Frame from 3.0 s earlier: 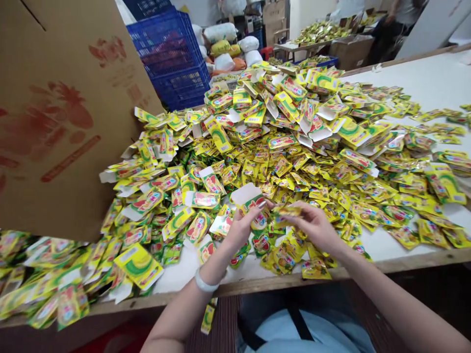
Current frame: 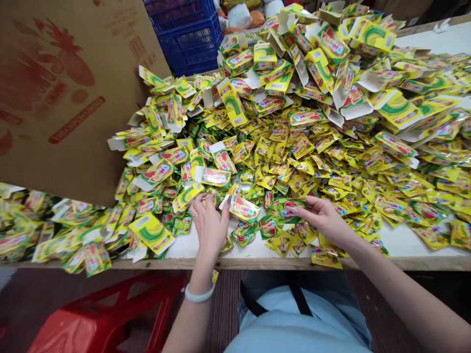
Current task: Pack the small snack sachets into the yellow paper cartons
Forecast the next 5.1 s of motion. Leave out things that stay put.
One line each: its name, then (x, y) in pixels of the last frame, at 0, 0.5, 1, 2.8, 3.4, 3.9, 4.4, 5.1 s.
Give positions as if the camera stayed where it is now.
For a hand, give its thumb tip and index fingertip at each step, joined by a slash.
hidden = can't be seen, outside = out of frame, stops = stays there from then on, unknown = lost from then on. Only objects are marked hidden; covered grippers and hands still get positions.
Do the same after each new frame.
yellow paper carton: (242, 207) (248, 207) (262, 221) hidden hidden hidden hidden hidden
yellow paper carton: (219, 233) (219, 233) (219, 233) (219, 233) (219, 233) (219, 233) (231, 229) (244, 226)
bunch of snack sachets: (288, 210) (275, 223) (283, 208) hidden hidden hidden hidden hidden
bunch of snack sachets: hidden hidden hidden (249, 214) (252, 211) (277, 222) (292, 210) (284, 204)
left hand: (231, 202)/(223, 196) (255, 207)/(247, 197) (284, 231)/(269, 197) (254, 221)/(241, 207) (247, 210)/(247, 208) (273, 228)/(272, 229) unknown
right hand: (286, 213)/(283, 211) (273, 225)/(266, 221) (286, 206)/(282, 208) (319, 227)/(308, 211) (299, 212)/(302, 210) (277, 227)/(274, 205) (301, 217)/(299, 220) (290, 213)/(286, 209)

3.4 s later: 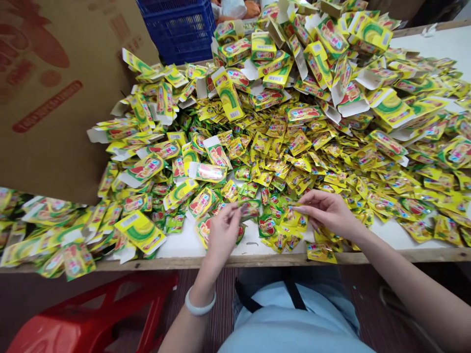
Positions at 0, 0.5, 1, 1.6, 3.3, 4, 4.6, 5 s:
yellow paper carton: (205, 231) (205, 231) (222, 227) (240, 223) hidden hidden hidden hidden
yellow paper carton: (202, 201) (202, 201) (202, 201) (202, 201) (202, 201) (202, 201) (202, 201) (214, 216)
bunch of snack sachets: (249, 209) (274, 220) (288, 208) (282, 202) hidden hidden hidden hidden
bunch of snack sachets: hidden hidden hidden hidden (231, 193) (267, 210) (294, 212) (299, 202)
left hand: (243, 208)/(243, 205) (270, 226)/(269, 226) unknown
right hand: (297, 209)/(298, 207) (274, 225)/(271, 203) (296, 214)/(294, 217) (288, 211)/(284, 207) unknown

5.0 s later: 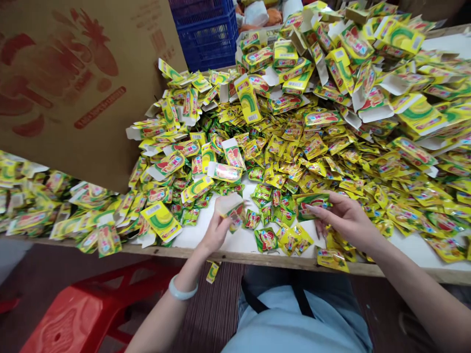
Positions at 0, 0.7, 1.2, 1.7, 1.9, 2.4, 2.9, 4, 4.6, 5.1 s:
yellow paper carton: (230, 209) (279, 227) hidden hidden hidden hidden hidden hidden hidden hidden
yellow paper carton: (224, 173) (224, 173) (224, 173) (224, 173) (224, 173) (224, 173) (226, 173) (283, 216) (292, 231) hidden
bunch of snack sachets: (312, 205) (293, 222) hidden hidden hidden hidden hidden hidden hidden hidden
bunch of snack sachets: hidden (253, 218) (253, 218) (251, 214) (257, 208) (279, 213) (306, 205) (336, 205) (310, 220) hidden
left hand: (237, 216)/(239, 205) (298, 242)/(293, 205) (308, 254)/(301, 209) (257, 215)/(250, 221) (260, 206)/(254, 195) (270, 205)/(279, 196) (246, 182)/(242, 174) (305, 230)/(296, 206) (311, 252)/(302, 205) (316, 260)/(312, 209)
right hand: (311, 212)/(309, 210) (301, 223)/(288, 223) unknown

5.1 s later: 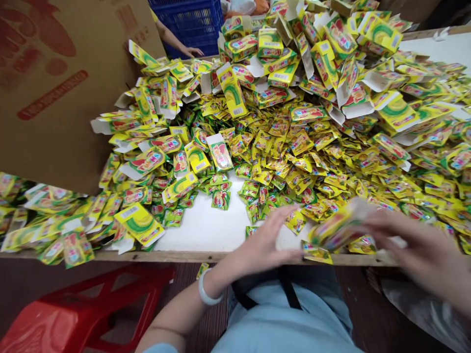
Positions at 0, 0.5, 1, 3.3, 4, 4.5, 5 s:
yellow paper carton: (220, 153) (220, 153) (220, 153) (239, 202) (273, 222) hidden hidden
bunch of snack sachets: hidden (313, 211) (312, 221) (317, 212) (286, 213) hidden hidden
left hand: (302, 257)/(298, 206) (246, 206)/(252, 194) (240, 225)/(251, 218) (246, 189)/(243, 187) (285, 237)/(266, 194) unknown

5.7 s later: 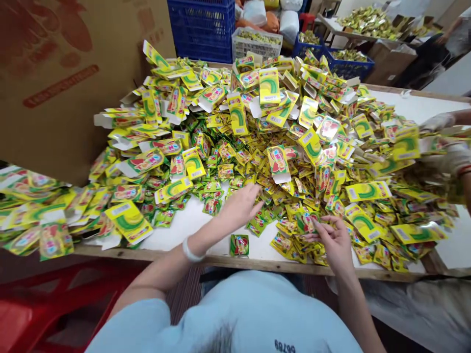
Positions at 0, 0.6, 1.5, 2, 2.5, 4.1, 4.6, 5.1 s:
yellow paper carton: (278, 164) (278, 164) (278, 164) (279, 166) (267, 205) hidden hidden hidden
yellow paper carton: hidden hidden hidden hidden (277, 156) (277, 156) (277, 156) (269, 164)
bunch of snack sachets: (307, 222) (301, 219) (286, 225) (315, 218) (313, 210) hidden hidden hidden
bunch of snack sachets: hidden hidden hidden hidden hidden (252, 224) (270, 209) (282, 233)
left hand: (262, 199)/(266, 189) (274, 234)/(271, 226) (283, 223)/(284, 223) (274, 167)/(292, 165) (279, 224)/(274, 203) (244, 185)/(247, 175) (269, 209)/(275, 195) unknown
right hand: (313, 222)/(321, 221) (307, 224)/(309, 223) (294, 228)/(293, 220) (312, 219)/(310, 214) (315, 214)/(316, 206) (261, 225)/(261, 217) (275, 211)/(279, 212) (286, 233)/(279, 235)

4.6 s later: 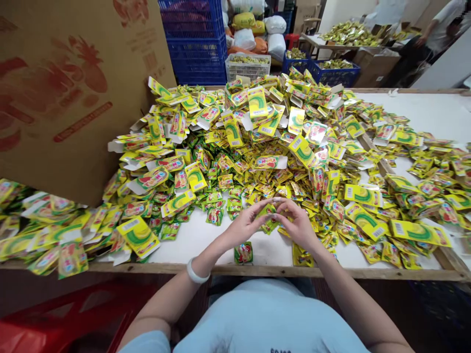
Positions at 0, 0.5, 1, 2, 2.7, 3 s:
yellow paper carton: (270, 163) (264, 170) (260, 176) (269, 232) (274, 233) (274, 236)
bunch of snack sachets: (269, 212) (285, 236) (303, 221) (313, 221) (288, 224) hidden
right hand: (273, 214)/(278, 215) (288, 236)/(282, 238) (292, 227)/(292, 228) (316, 223)/(319, 224) (286, 229)/(291, 232) (275, 228)/(286, 234)

